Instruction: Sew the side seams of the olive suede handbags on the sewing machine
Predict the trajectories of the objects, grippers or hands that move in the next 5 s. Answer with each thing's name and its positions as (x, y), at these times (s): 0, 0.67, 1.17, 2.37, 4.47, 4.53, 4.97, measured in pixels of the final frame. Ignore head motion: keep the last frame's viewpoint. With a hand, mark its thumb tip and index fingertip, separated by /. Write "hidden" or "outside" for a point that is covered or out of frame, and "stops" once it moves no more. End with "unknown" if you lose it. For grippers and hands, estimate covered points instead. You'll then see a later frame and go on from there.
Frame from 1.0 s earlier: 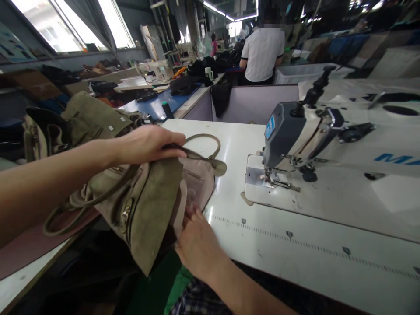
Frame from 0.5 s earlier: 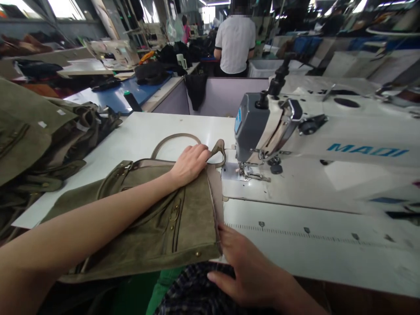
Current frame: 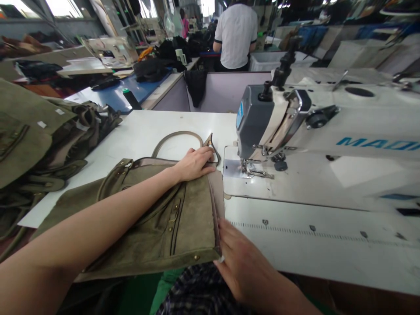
olive suede handbag: (144, 214) (139, 219) (174, 189) (176, 225) (182, 186) (181, 185) (184, 188)
left hand: (215, 168)/(213, 162) (216, 175)/(208, 170) unknown
right hand: (216, 257)/(199, 232) (213, 260)/(199, 262) (235, 232)/(220, 233) (254, 262)/(253, 280) (242, 224)/(226, 213) (243, 226)/(227, 215) (242, 240)/(224, 231)

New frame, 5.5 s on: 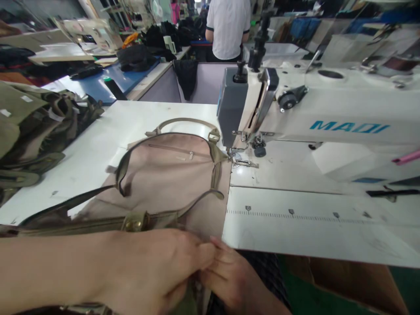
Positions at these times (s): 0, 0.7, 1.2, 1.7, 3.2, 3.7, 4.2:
olive suede handbag: (154, 210) (150, 219) (152, 218) (150, 219) (167, 174) (175, 155) (168, 175)
right hand: (201, 278)/(189, 272) (219, 263)/(205, 257) (220, 271)/(207, 263) (219, 251)/(206, 242) (232, 207)/(221, 202) (233, 184)/(222, 179) (235, 192)/(219, 187)

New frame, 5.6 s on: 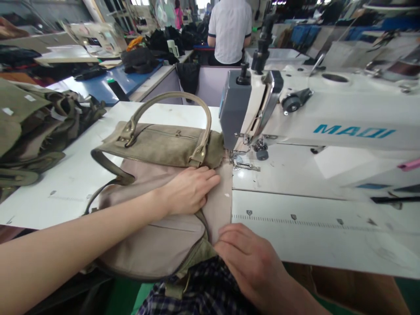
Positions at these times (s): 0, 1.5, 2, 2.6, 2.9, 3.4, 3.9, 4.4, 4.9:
olive suede handbag: (167, 188) (171, 179) (171, 177) (175, 167) (174, 166) (175, 164) (179, 163) (181, 155) (186, 142)
left hand: (206, 194)/(220, 184) (214, 222)/(219, 192) (210, 207)/(224, 188) (212, 189)/(227, 177) (212, 187)/(226, 175) (219, 199)/(223, 199) (211, 195)/(227, 190) (214, 179)/(225, 176) (217, 162)/(226, 157)
right hand: (224, 249)/(214, 261) (231, 197)/(223, 199) (230, 191)/(224, 194) (231, 176)/(224, 178) (230, 175)/(224, 178) (235, 189)/(226, 182) (236, 193)/(223, 188) (236, 186)/(225, 174) (237, 187)/(229, 172)

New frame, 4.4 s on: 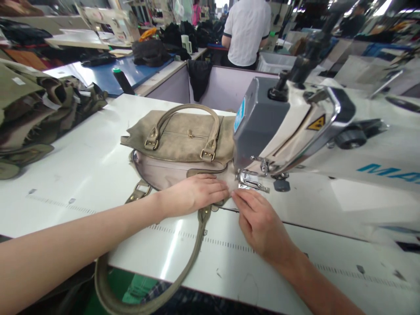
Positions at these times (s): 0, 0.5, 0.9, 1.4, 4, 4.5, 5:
olive suede handbag: (182, 159) (189, 146) (183, 145) (151, 187) (133, 189) stops
left hand: (218, 199)/(230, 195) (222, 177)/(233, 172) (194, 171)/(204, 166) (46, 268)/(58, 250) unknown
right hand: (242, 210)/(230, 194) (243, 211)/(235, 191) (245, 211)/(234, 194) (175, 225)/(157, 206) unknown

